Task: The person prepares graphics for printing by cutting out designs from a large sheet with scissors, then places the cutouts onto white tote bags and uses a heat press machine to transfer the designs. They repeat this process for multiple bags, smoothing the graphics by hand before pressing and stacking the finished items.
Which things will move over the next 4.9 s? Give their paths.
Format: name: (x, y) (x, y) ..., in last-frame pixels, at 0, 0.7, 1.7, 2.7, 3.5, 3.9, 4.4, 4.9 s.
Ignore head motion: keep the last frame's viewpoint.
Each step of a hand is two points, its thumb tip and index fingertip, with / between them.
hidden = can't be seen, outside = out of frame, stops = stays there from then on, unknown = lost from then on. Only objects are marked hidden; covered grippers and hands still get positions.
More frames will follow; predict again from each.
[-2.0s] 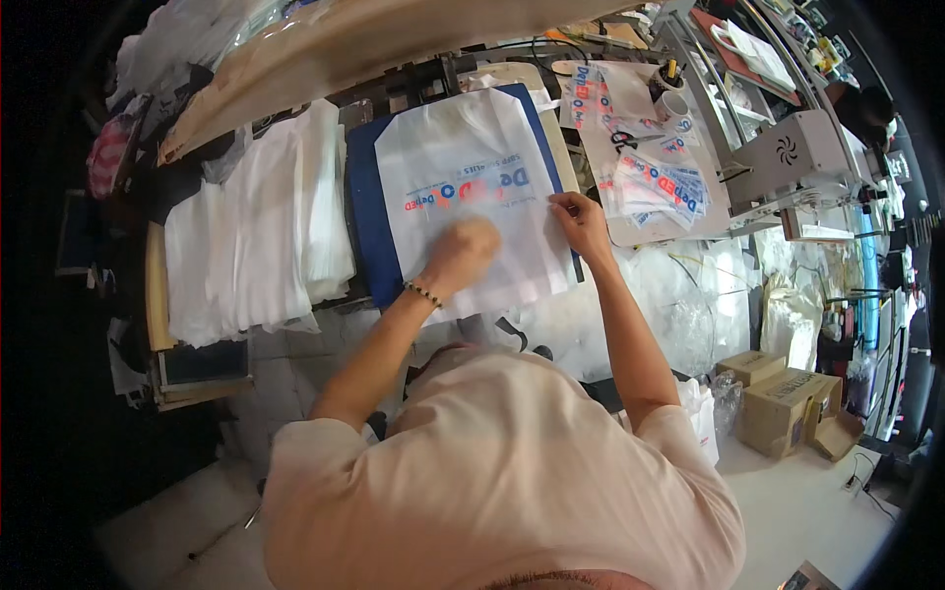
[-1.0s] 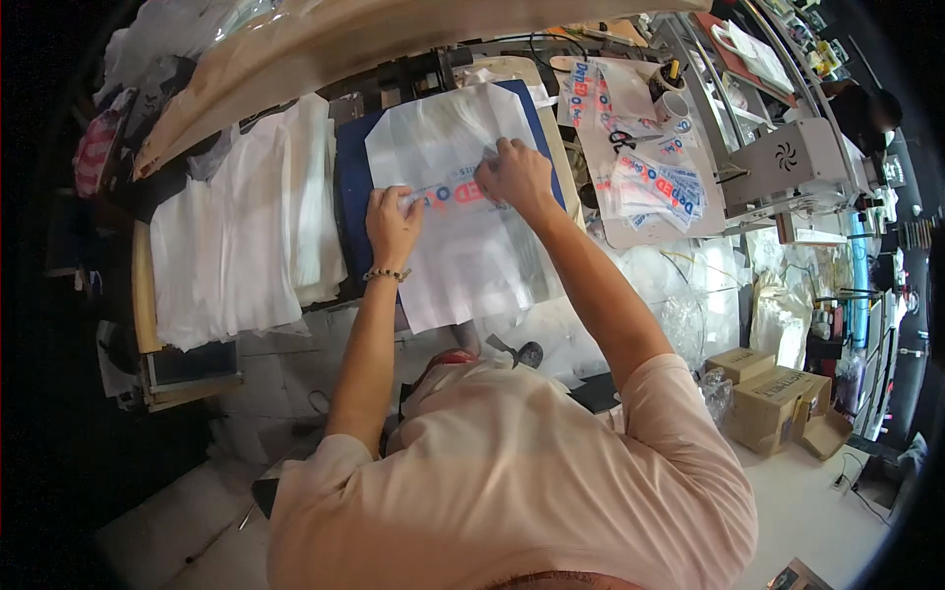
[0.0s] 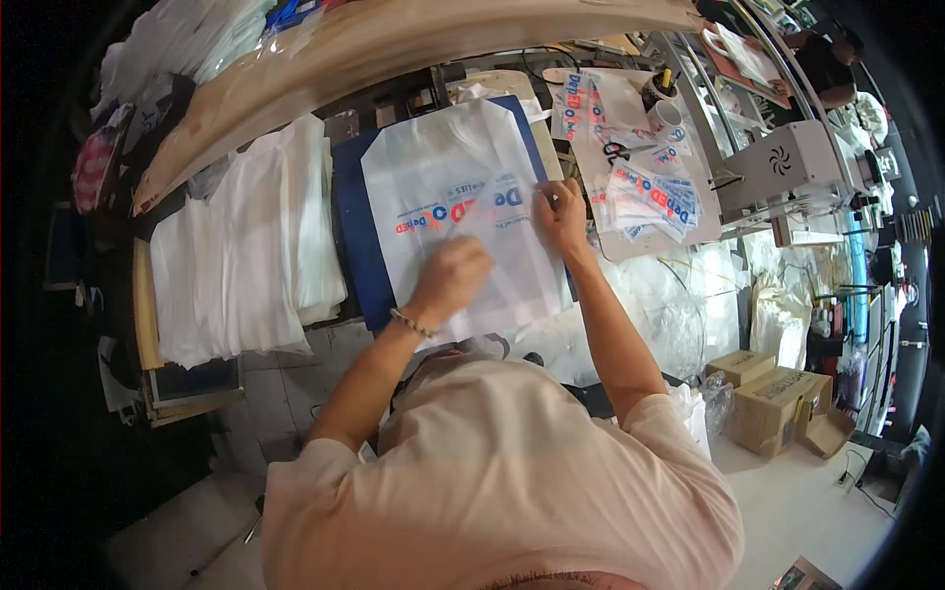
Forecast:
clear transfer backing film: (472, 209) (551, 220) (627, 194) (652, 158) hidden hidden hidden hidden
blank translucent sheet: (620, 99) (620, 99) (620, 99) (620, 99) (620, 99) (582, 67) (580, 72) (575, 76)
roll of clear tape: hidden hidden hidden (626, 112) (626, 112) (626, 112) (615, 110) (582, 85)
left hand: (485, 271)/(487, 268) (545, 280)/(547, 258) (539, 257)/(533, 252) (615, 291)/(609, 282) (591, 117)/(582, 115) (533, 75)/(528, 68) (596, 106)/(582, 95) (566, 88)/(559, 80)
right hand: (540, 196)/(539, 188) (565, 217)/(566, 202) (618, 216)/(618, 214) (659, 156)/(673, 147) (678, 173)/(682, 167) (674, 177)/(678, 171) (670, 150)/(671, 151) (682, 159)/(692, 155)

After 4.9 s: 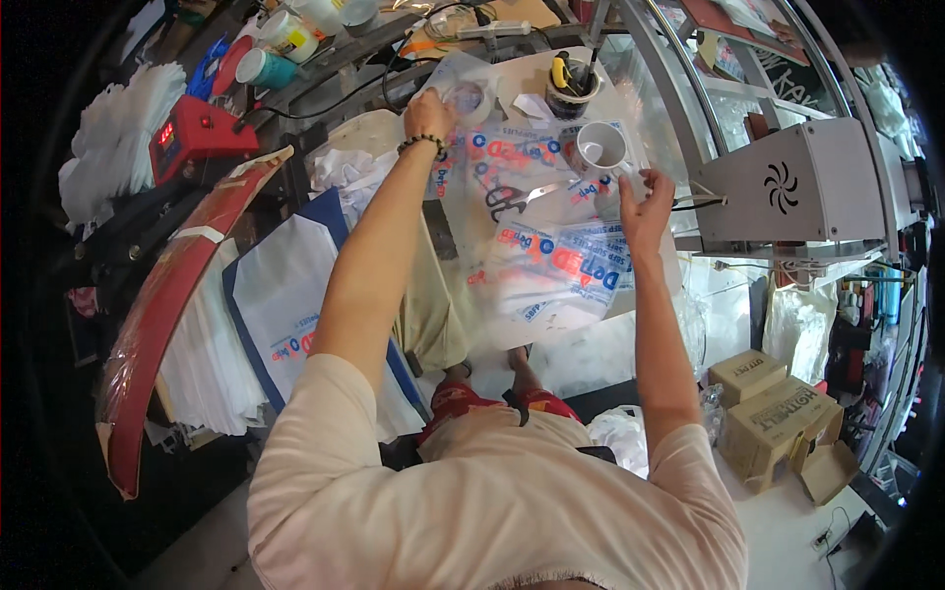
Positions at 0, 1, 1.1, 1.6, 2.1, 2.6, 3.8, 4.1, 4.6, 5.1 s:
black-handled scissors: (517, 199) (517, 199) (517, 199) (517, 199) (525, 190) (549, 196) (560, 294) (508, 357) (484, 362) (480, 370)
printed DepED transfer sheet: (453, 159) (485, 137) (506, 123) (518, 142) (576, 201) (565, 285) (555, 344) (525, 360) (519, 386) (516, 391)
left hand: (451, 107)/(443, 97) (496, 120)/(494, 116) (491, 120)/(490, 114) (491, 130)/(489, 122) (510, 195)/(508, 184) (538, 198)/(542, 194) (555, 311)/(560, 284) (512, 378)/(508, 354) (490, 395)/(484, 364) (477, 417)/(470, 370)
right hand: (626, 180)/(644, 170) (537, 213)/(551, 180) (537, 208)/(554, 176) (551, 145)/(555, 145) (606, 203)/(620, 175) (604, 260)/(633, 208) (606, 313)/(636, 249) (574, 325)/(601, 254) (567, 345)/(594, 266) (566, 335)/(590, 262)

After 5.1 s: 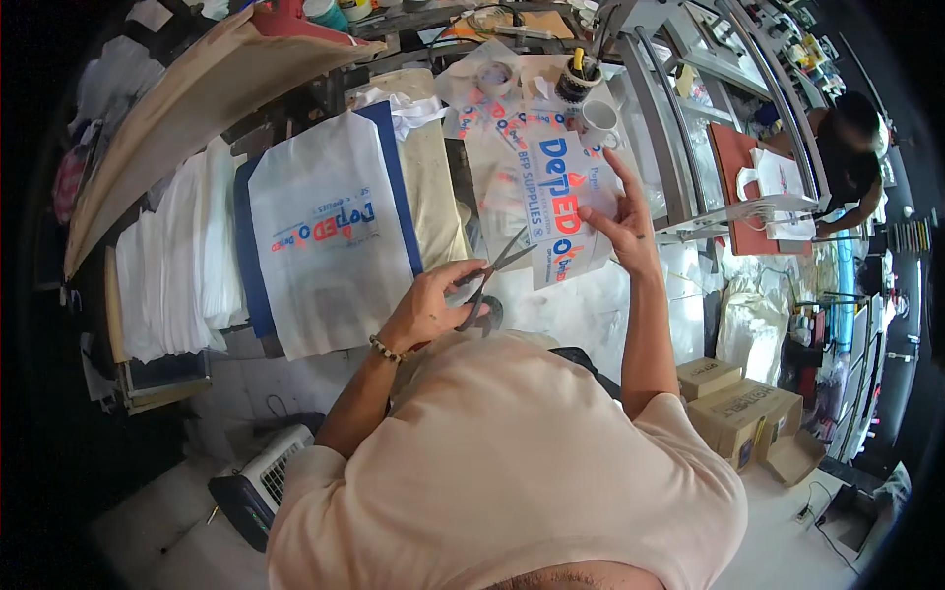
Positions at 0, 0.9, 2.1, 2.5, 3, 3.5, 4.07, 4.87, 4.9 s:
black-handled scissors: (487, 273) (486, 283) (477, 283) (474, 281) (475, 280) (467, 280) (470, 271) (466, 281) (466, 281)
printed DepED transfer sheet: (563, 205) (543, 209) (535, 220) (529, 217) (526, 215) (521, 215) (523, 226) (525, 235) (525, 235)
left hand: (487, 310)/(483, 262) (487, 314)/(484, 267) (474, 315)/(472, 271) (473, 314)/(470, 269) (472, 314)/(471, 269) (460, 314)/(462, 270) (469, 305)/(469, 260) (457, 303)/(464, 268) (457, 304)/(463, 269)
right hand: (580, 211)/(600, 155) (563, 226)/(556, 182) (555, 232)/(542, 187) (552, 229)/(537, 184) (547, 228)/(534, 183) (546, 229)/(530, 184) (551, 236)/(532, 193) (551, 241)/(528, 201) (551, 241)/(528, 201)

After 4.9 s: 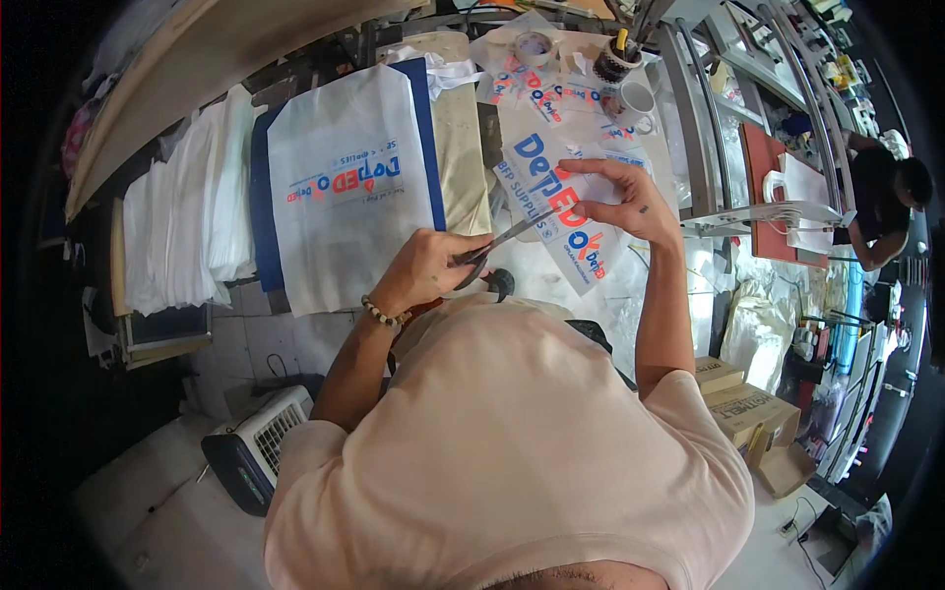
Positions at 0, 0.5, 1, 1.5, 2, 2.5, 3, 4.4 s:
black-handled scissors: (492, 245) (496, 237) (495, 214) (500, 218) (514, 215) (523, 215) (520, 218) (541, 202)
printed DepED transfer sheet: (558, 204) (554, 202) (547, 187) (550, 192) (556, 196) (562, 202) stops
left hand: (478, 268)/(489, 233) (487, 264)/(494, 228) (479, 248)/(485, 205) (492, 249)/(491, 212) (518, 241)/(507, 210) (523, 242)/(516, 214) (520, 244)/(513, 218) (549, 222)/(541, 196)
right hand: (584, 214)/(565, 170) (581, 214)/(561, 171) (560, 201)/(565, 160) (559, 206)/(567, 168) (559, 203)/(578, 171) (566, 209)/(582, 180) stops

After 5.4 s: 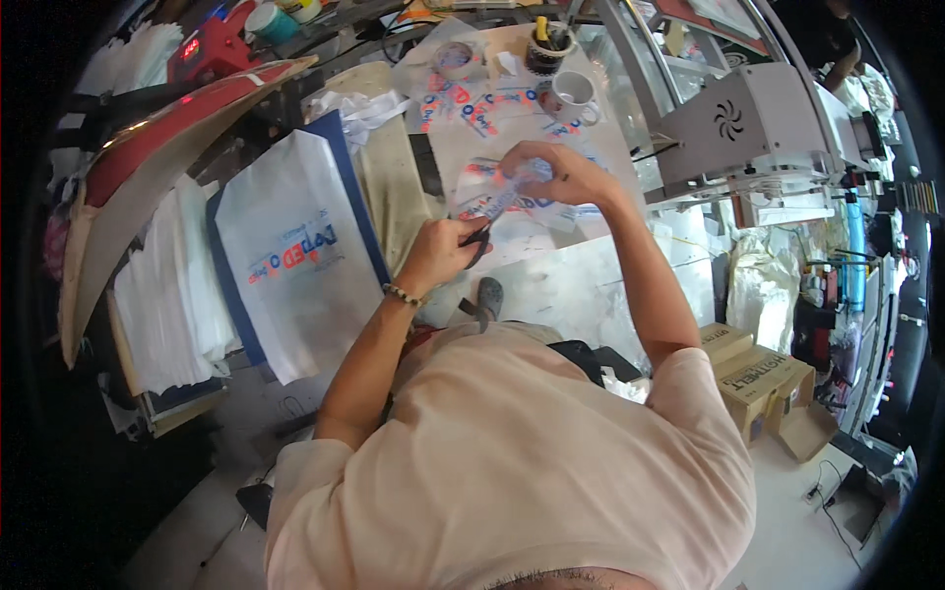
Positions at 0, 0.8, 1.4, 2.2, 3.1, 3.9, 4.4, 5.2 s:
black-handled scissors: (484, 227) (455, 136) (467, 122) (477, 116) (472, 122) (472, 134) stops
printed DepED transfer sheet: (520, 193) (475, 113) (479, 92) (481, 94) (487, 94) (494, 115) (496, 126) (490, 126)
left hand: (482, 248)/(482, 223) (449, 143)/(455, 126) (462, 133)/(459, 118) (469, 124)/(468, 111) (467, 137)/(471, 117) (463, 145)/(466, 131) (458, 152)/(469, 133) (449, 158)/(459, 131)
right hand: (526, 189)/(506, 165) (493, 88)/(485, 82) (497, 79)/(494, 74) (499, 78)/(496, 78) (512, 78)/(507, 77) (514, 95)/(506, 93) (512, 100)/(509, 97) (516, 106)/(509, 104)

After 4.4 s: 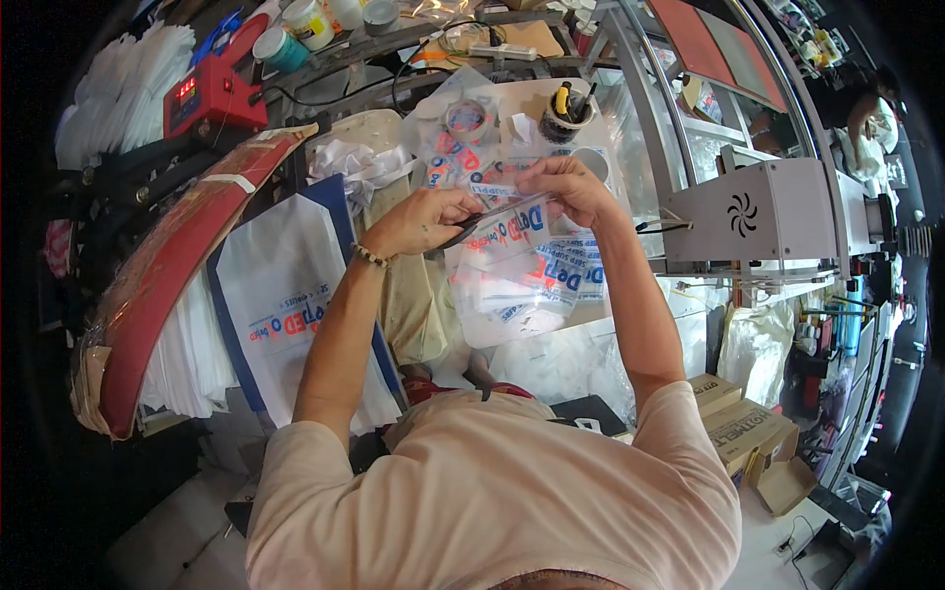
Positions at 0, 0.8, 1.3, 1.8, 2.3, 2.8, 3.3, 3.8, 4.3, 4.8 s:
black-handled scissors: (475, 220) (477, 223) (470, 229) (464, 212) (480, 169) stops
printed DepED transfer sheet: (505, 220) (499, 222) (496, 235) (508, 250) (508, 250) (508, 250) (523, 261) (504, 222) (498, 147) (498, 147)
narrow transfer strip with blue lettering: hidden hidden hidden (503, 169) (536, 275) (531, 281) (545, 269) (530, 296) (512, 291) (299, 317)
left hand: (464, 235)/(477, 214) (455, 246)/(467, 214) (452, 248)/(461, 223) (451, 226)/(455, 210) (503, 234)/(499, 214) (498, 226)/(500, 217) (546, 252)/(546, 239) (523, 219)/(515, 202) (514, 301)/(529, 260) (296, 312)/(291, 303)
right hand: (524, 184)/(522, 180) (527, 194)/(520, 189) (521, 203)/(515, 199) (532, 169)/(529, 163) (552, 273)/(547, 261) (551, 286)/(549, 271) (555, 265)/(560, 246) (554, 297)/(552, 275) (520, 298)/(531, 275) (440, 306)/(443, 300)

